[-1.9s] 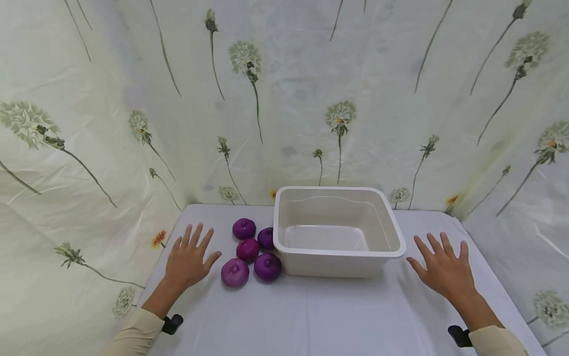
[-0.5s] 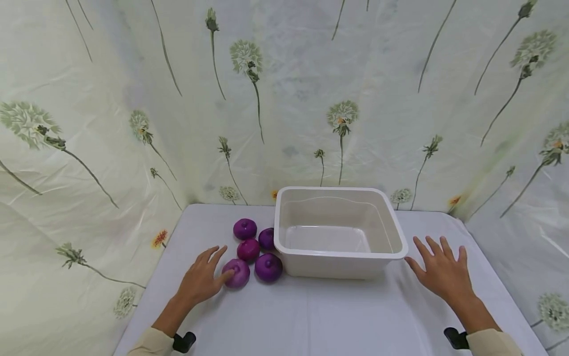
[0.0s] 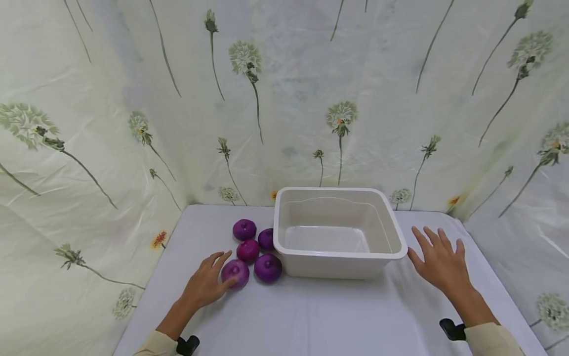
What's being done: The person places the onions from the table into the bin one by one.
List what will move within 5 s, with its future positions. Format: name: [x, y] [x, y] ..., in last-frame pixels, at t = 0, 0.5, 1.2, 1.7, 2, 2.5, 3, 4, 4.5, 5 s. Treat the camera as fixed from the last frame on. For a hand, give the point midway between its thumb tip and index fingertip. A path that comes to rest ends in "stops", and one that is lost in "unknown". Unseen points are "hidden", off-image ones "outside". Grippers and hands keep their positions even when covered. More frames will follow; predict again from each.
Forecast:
light purple onion: [235, 274] [235, 274] [235, 274] [235, 274] [235, 274] [235, 275] [234, 274] [229, 245] [242, 222] [267, 202]
left hand: [247, 262] [249, 263] [247, 263] [248, 266] [248, 266] [252, 268] [250, 269] [244, 242] [256, 219] [281, 200]
right hand: [418, 238] [409, 221] [398, 225] stops

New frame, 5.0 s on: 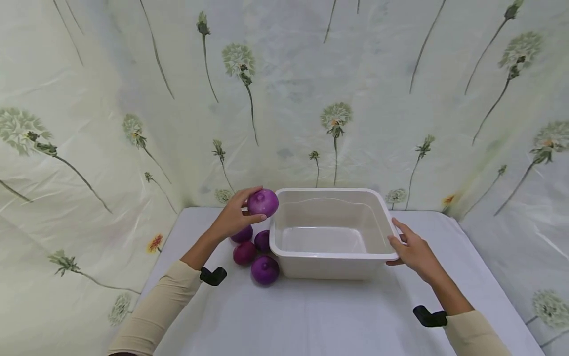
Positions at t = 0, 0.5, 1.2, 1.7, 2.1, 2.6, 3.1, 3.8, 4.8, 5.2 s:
light purple onion: [262, 204] [290, 194] [316, 195] [329, 205] [331, 209] [336, 220] [334, 230] [333, 237] [334, 238] [337, 240]
left hand: [276, 201] [302, 193] [329, 195] [341, 204] [343, 209] [347, 221] [345, 230] [344, 237] stops

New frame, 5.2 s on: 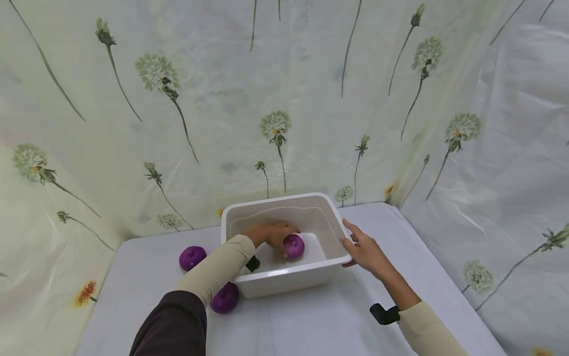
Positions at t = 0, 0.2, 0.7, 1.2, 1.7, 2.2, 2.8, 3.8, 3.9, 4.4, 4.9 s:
left hand: [303, 241] [304, 238] [303, 228] [284, 214] [239, 210] [213, 234] [211, 259] [232, 281] [234, 283] [240, 287] [242, 288]

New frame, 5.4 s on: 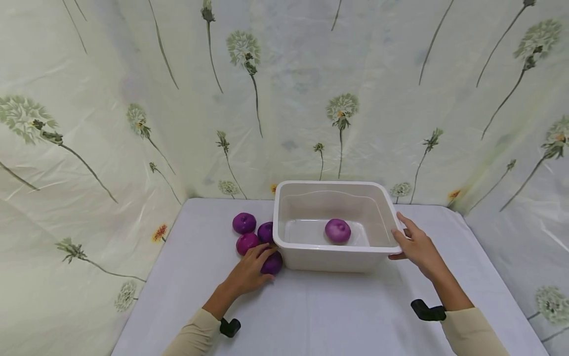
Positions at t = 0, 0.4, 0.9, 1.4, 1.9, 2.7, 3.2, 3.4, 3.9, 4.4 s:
large dark purple onion: [269, 262] [269, 261] [268, 260] [258, 245] [250, 222] [281, 195] [308, 186] [319, 188] [335, 193] [343, 202]
left hand: [287, 260] [286, 260] [284, 259] [273, 243] [266, 221] [296, 193] [323, 186] [333, 188] [350, 193] [357, 203]

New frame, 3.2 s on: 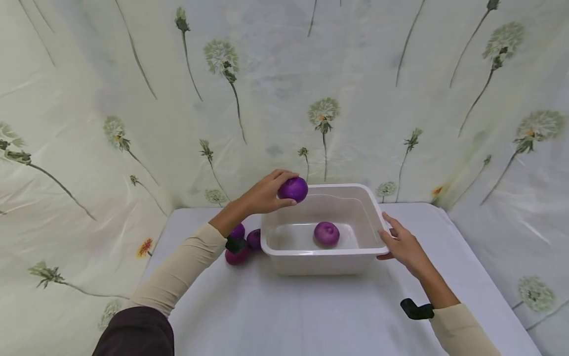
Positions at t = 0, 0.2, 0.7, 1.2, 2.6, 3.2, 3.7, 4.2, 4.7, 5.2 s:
large dark purple onion: [293, 191] [303, 193] [320, 196] [328, 205] [339, 233] [344, 242] [344, 243] [344, 249] stops
left hand: [308, 190] [318, 191] [335, 195] [343, 205] [350, 233] [356, 242] [356, 244] [358, 251] stops

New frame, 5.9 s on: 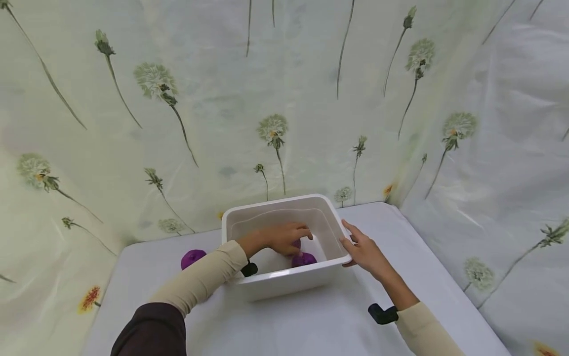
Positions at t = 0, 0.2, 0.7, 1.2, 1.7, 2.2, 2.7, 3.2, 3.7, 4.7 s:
small dark purple onion: [194, 260] [194, 260] [194, 260] [194, 260] [194, 260] [194, 260] [194, 260] [194, 260] [192, 258] [182, 245]
left hand: [317, 243] [312, 224] [281, 208] [227, 224] [206, 239] [206, 245] [210, 244] [212, 246] [212, 249] [201, 236]

